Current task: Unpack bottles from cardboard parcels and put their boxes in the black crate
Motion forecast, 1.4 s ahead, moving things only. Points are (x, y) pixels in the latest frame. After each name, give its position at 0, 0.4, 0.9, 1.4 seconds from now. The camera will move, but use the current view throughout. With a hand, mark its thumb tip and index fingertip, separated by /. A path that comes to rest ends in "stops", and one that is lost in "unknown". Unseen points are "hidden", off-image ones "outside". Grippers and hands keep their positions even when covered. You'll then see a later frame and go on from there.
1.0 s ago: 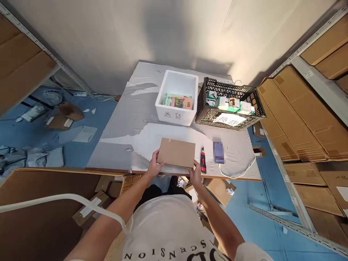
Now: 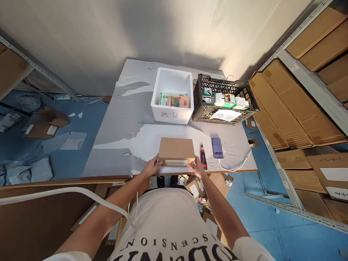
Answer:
left hand: (163, 162)/(163, 156) (162, 153)/(161, 157) (157, 154)/(159, 152) (163, 163)/(163, 158)
right hand: (189, 163)/(191, 158) (191, 155)/(192, 158) (195, 155)/(192, 157) unknown

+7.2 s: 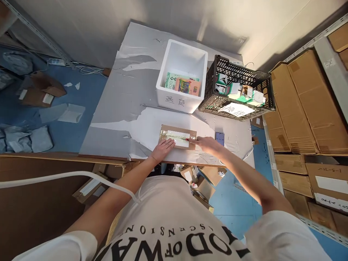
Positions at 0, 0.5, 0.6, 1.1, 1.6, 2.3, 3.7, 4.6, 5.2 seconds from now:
red and black utility knife: (194, 141) (214, 144) (211, 147) (206, 151) (203, 150) (200, 150) (190, 157) (199, 132) (200, 146)
left hand: (167, 148)/(176, 145) (170, 148)/(177, 145) (173, 148)/(178, 142) (177, 150)/(178, 131) (177, 149)/(179, 130) (164, 128)/(165, 127) (175, 122)/(175, 120) (158, 140)/(154, 134) (173, 148)/(172, 128)
right hand: (201, 145)/(188, 140) (218, 152)/(210, 143) (214, 152)/(211, 144) (206, 155)/(205, 147) unknown

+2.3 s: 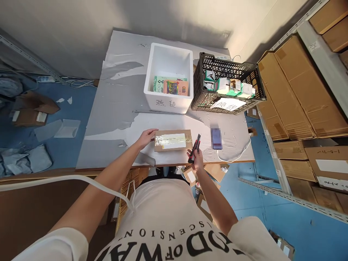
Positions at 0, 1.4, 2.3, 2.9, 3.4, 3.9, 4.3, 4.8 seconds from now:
small brown cardboard parcel: (173, 141) (171, 140) (167, 139) (168, 138) (167, 140) stops
red and black utility knife: (195, 149) (185, 158) (190, 131) (193, 146) (194, 147) (196, 147) (197, 147) (192, 150)
left hand: (157, 132)/(158, 131) (168, 124)/(168, 121) (152, 145)/(148, 138) (169, 150)/(165, 130) (167, 150)/(164, 132) (166, 150)/(165, 132) (168, 150)/(168, 139) (165, 152)/(168, 148)
right hand: (196, 148)/(196, 148) (185, 159)/(184, 156) (191, 132)/(191, 132) (193, 151)/(194, 141) (195, 155)/(193, 145) unknown

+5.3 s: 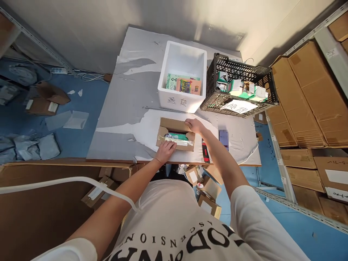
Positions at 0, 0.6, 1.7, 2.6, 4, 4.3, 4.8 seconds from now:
crumpled white packing paper: (171, 136) (171, 136) (171, 136) (171, 136) (185, 134) (183, 134) (132, 131)
left hand: (174, 148)/(177, 144) (161, 147)/(164, 127) (174, 147)/(169, 144) (167, 144)/(163, 131) (178, 131)/(173, 133) (180, 138)/(176, 136) (132, 136)/(133, 136)
right hand: (185, 123)/(186, 125) (178, 145)/(178, 136) (188, 145)/(186, 146) (191, 144)/(186, 137) (191, 140)/(190, 140) (184, 137)/(182, 136) (129, 135)/(136, 128)

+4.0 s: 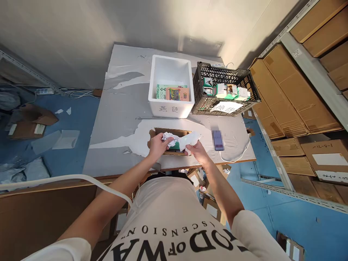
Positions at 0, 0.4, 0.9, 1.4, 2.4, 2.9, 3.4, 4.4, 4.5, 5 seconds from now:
small brown cardboard parcel: (170, 142) (170, 142) (170, 142) (170, 142) (169, 145) (166, 127) (167, 124) stops
crumpled white packing paper: (179, 140) (177, 140) (127, 144) (136, 145) stops
green and white bottle box: (174, 146) (174, 146) (174, 146) (168, 144) (169, 140) (186, 146) (176, 154) (181, 154) stops
left hand: (173, 138)/(168, 141) (174, 145)/(171, 143) (128, 149)/(129, 148) (167, 156)/(165, 144) (170, 154)/(172, 151) (168, 140)/(168, 132) (170, 148)/(173, 138) (172, 150)/(174, 145) (175, 154)/(178, 148) (183, 163)/(177, 146)
right hand: (185, 145)/(184, 145) (178, 143)/(177, 142) (125, 148)/(131, 140) (179, 146)/(177, 144) (172, 144)/(170, 134) (191, 153)/(187, 140) (177, 161)/(173, 149) (184, 165)/(181, 163) (184, 167)/(180, 164) (187, 156)/(180, 151)

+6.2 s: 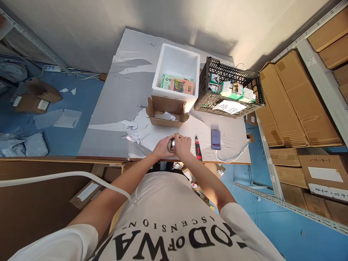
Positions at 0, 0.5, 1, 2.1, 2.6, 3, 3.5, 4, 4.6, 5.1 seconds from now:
green and white bottle box: (173, 148) (174, 147) (185, 147) (185, 147) (185, 147) (185, 147) (185, 147) (185, 147) (185, 147) (178, 147)
light blue bottle with steel lid: (173, 145) (180, 136) (183, 122) (187, 128) (188, 129) (187, 130) (186, 128) (184, 130) (189, 127) (182, 141)
left hand: (175, 153)/(176, 137) (177, 155)/(174, 135) (177, 147)/(174, 130) (176, 149)/(176, 140) (185, 158)/(173, 141) (170, 145)/(180, 143) (179, 152)/(170, 140) (165, 141)/(177, 143) (166, 144)/(167, 141) (178, 158)/(174, 133)
right hand: (174, 147)/(177, 140) (186, 134)/(187, 128) (200, 95)/(197, 95) (205, 113)/(199, 102) (200, 113)/(197, 103) (208, 114)/(199, 104) (200, 114)/(198, 103) (202, 117)/(199, 105) (199, 122)/(205, 111) (182, 148)/(184, 139)

